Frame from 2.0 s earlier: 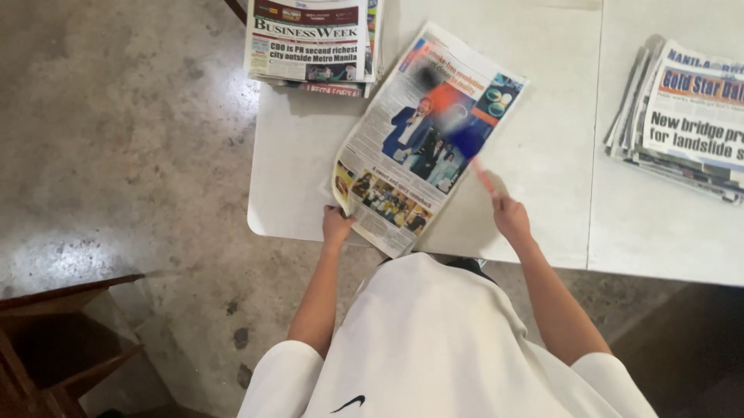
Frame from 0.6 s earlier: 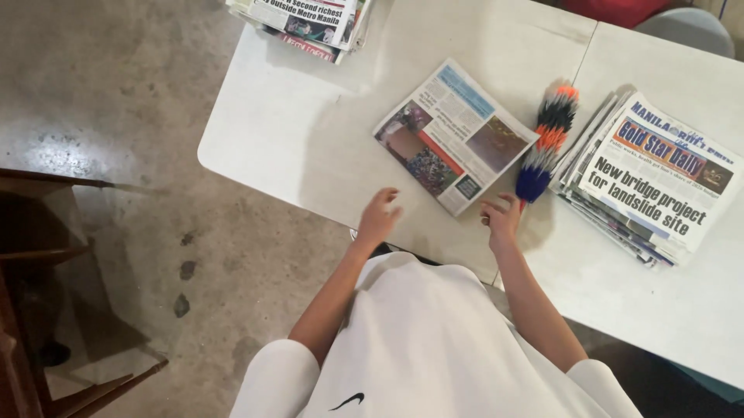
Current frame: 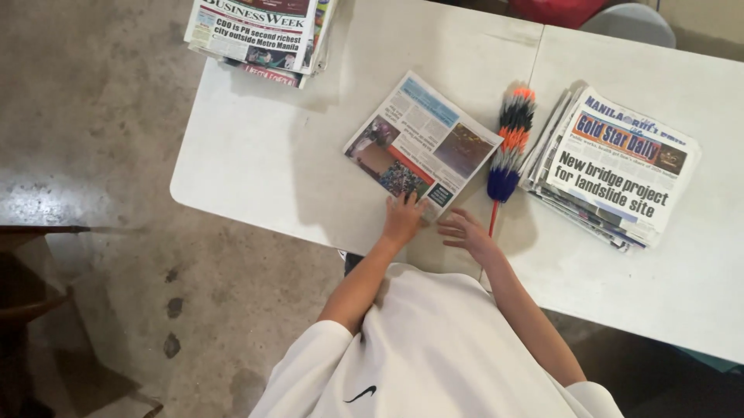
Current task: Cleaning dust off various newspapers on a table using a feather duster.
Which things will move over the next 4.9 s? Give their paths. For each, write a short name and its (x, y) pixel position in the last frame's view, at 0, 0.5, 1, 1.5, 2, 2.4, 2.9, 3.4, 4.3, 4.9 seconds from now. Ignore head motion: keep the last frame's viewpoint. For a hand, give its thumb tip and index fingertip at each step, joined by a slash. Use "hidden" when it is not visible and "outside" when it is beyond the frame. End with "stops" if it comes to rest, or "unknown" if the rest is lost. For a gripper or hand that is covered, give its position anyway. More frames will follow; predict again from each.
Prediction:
Manila Standard newspaper: (422, 145) (419, 147) (411, 164) (408, 149) (350, 127) (333, 132) (302, 109) (245, 17) (233, 4) (233, 4)
Gold Star Daily newspaper: (617, 172) (617, 172) (617, 172) (617, 172) (617, 172) (617, 172) (617, 172) (617, 172) (617, 172) (561, 154)
left hand: (422, 223)/(426, 201) (430, 225)/(430, 200) (427, 242)/(423, 212) (406, 180)/(404, 174) (298, 156)/(302, 148) (262, 125)/(262, 119) (226, 83)/(233, 62) (183, 49)/(156, 36) (456, 134)/(466, 126) (513, 156)/(517, 150)
right hand: (453, 215)/(451, 210) (478, 219)/(472, 217) (460, 224)/(455, 217) (449, 214)/(451, 209) (389, 182)/(406, 180) (391, 151)/(394, 141) (356, 129)/(358, 105) (265, 58)/(278, 37) (561, 177)/(571, 164) (557, 176)/(554, 167)

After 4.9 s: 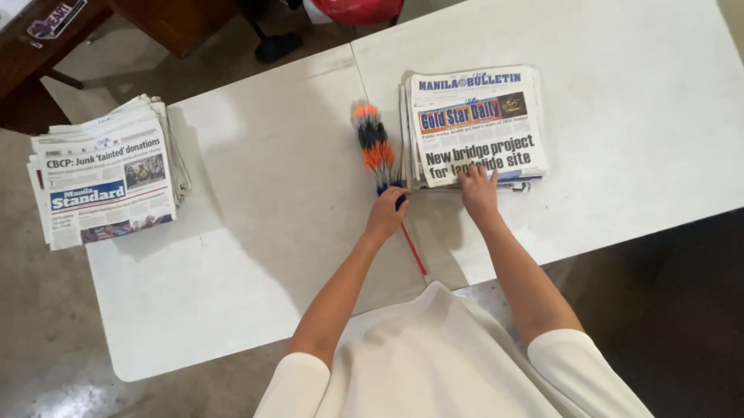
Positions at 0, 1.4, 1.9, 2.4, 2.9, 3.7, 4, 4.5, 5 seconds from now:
multicolored feather duster: (384, 176) (326, 217) (356, 219) (375, 217) (295, 269) (295, 269) (295, 269) (311, 232) (271, 277)
Gold Star Daily newspaper: (479, 137) (311, 215) (307, 225) (314, 224) (312, 230) (275, 211) (278, 203) (278, 212) (296, 211)
left hand: (408, 202)/(410, 193) (254, 272)/(242, 258) (240, 280)/(233, 270) (253, 268)/(251, 267) (271, 289)/(264, 287) (239, 261)/(237, 249) (224, 267)/(220, 260) (247, 283)/(225, 263) (248, 274)/(236, 252)
right hand: (467, 185)/(461, 177) (375, 280)/(374, 266) (393, 288)/(393, 278) (402, 270)/(405, 253) (260, 273)/(275, 265) (231, 219)/(224, 214) (345, 228)/(344, 206) (370, 271)/(365, 265) (358, 295)/(356, 283)

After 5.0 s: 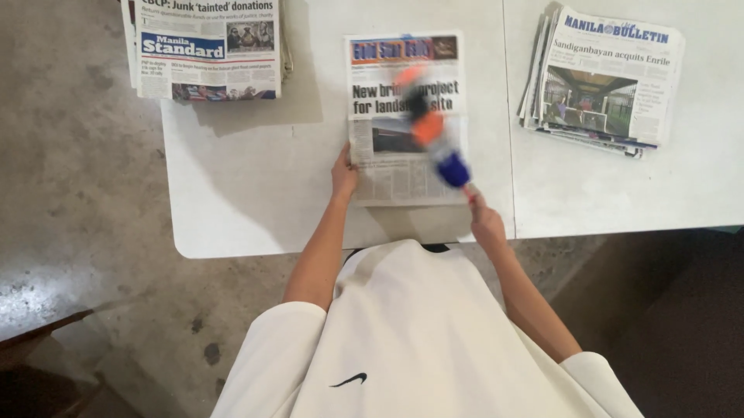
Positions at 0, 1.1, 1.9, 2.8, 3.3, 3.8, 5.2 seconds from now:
multicolored feather duster: (439, 147) (545, 126) (554, 119) (411, 131) (448, 117) (377, 160) (340, 162)
Gold Star Daily newspaper: (407, 118) (418, 116) (420, 127) (351, 150) (387, 118) (377, 122) (389, 115)
left hand: (355, 165)/(348, 141) (450, 194)/(451, 186) (423, 173)/(426, 174) (283, 199)/(287, 201) (262, 213)/(283, 205) (314, 190)/(321, 191) (320, 211)/(313, 214)
right hand: (471, 205)/(474, 192) (538, 189)/(529, 192) (507, 182)/(510, 185) (420, 197)/(437, 173) (447, 188)/(467, 177) (444, 194)/(436, 183) (420, 177)/(415, 174)

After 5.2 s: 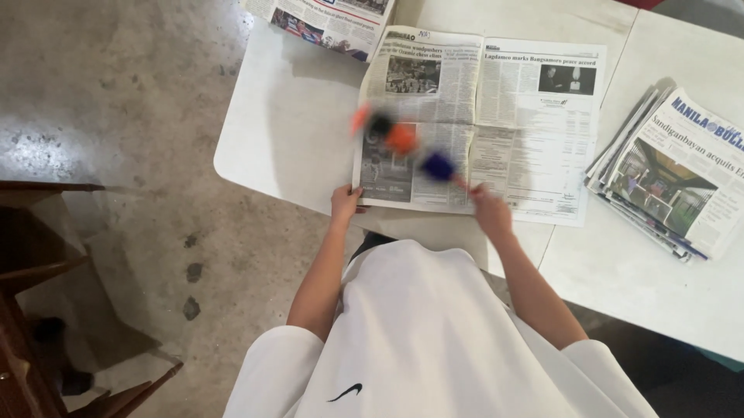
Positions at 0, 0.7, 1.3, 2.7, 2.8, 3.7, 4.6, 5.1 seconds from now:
multicolored feather duster: (418, 153) (430, 135) (562, 149) (609, 182) (625, 186) (600, 163) (677, 211) (556, 157)
Gold Star Daily newspaper: (474, 125) (469, 125) (461, 132) (461, 132) (461, 132) (452, 135) (493, 149) (501, 156)
left hand: (371, 189)/(362, 188) (353, 183)/(351, 184) (412, 198)/(425, 175) (497, 236)/(506, 221) (500, 234)/(506, 223) (477, 213)/(479, 210) (363, 177)/(353, 172) (455, 195)/(455, 169)
right hand: (479, 198)/(475, 193) (483, 186)/(480, 184) (528, 222)/(526, 216) (592, 259)/(577, 262) (600, 261)/(582, 264) (529, 228)/(549, 235) (577, 250)/(589, 262) (508, 227)/(530, 227)

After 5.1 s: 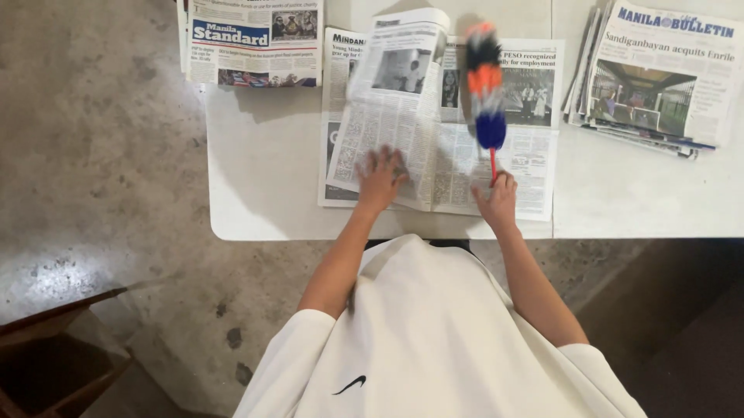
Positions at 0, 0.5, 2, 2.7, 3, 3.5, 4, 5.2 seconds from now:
multicolored feather duster: (487, 103) (503, 115) (333, 158) (338, 160) (345, 113) (436, 129) (495, 154) (571, 117)
Gold Star Daily newspaper: (437, 123) (411, 125) stops
left hand: (406, 175)/(398, 151) (378, 194)/(366, 175) (337, 208)/(341, 207) (321, 211)/(322, 208) (353, 184)/(351, 172) (384, 196)/(387, 168) (373, 184)/(380, 162) (467, 223)/(481, 201)
right hand: (472, 185)/(491, 178) (468, 202)/(501, 185) (485, 197)/(482, 173) (480, 193)/(477, 169) (425, 185)/(422, 175) (469, 202)/(472, 198) (484, 233)/(486, 230) (548, 202)/(543, 204)

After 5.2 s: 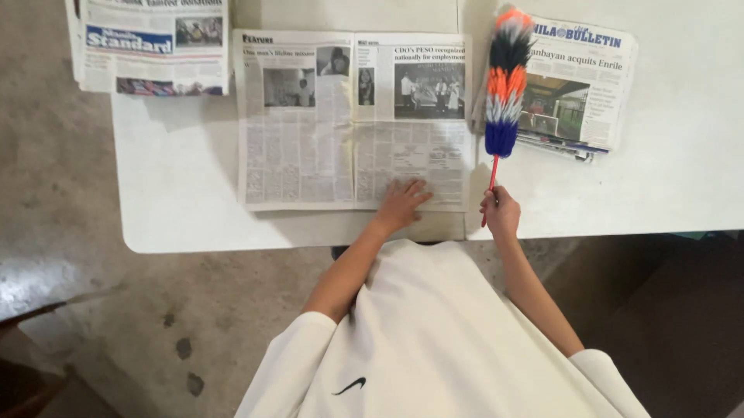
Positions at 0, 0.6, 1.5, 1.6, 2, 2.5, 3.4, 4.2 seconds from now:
multicolored feather duster: (503, 111) (487, 113) (455, 105) (450, 103) (479, 96) (524, 91) (330, 118) (286, 159)
Gold Star Daily newspaper: (353, 122) (342, 127) (329, 134) (327, 137) (340, 136) (369, 128) (358, 133) (358, 133)
left hand: (418, 218)/(430, 196) (406, 204)/(406, 205) (410, 216)/(403, 198) (412, 217)/(409, 207) (377, 173)/(376, 168) (273, 190)/(271, 188) (373, 175)/(371, 170) (293, 222)/(290, 215)
right hand: (489, 193)/(485, 196) (490, 190)/(485, 193) (431, 192)/(449, 188) (423, 192)/(443, 188) (442, 184)/(458, 181) (485, 176)/(504, 172) (394, 193)/(396, 192) (430, 193)/(434, 190)

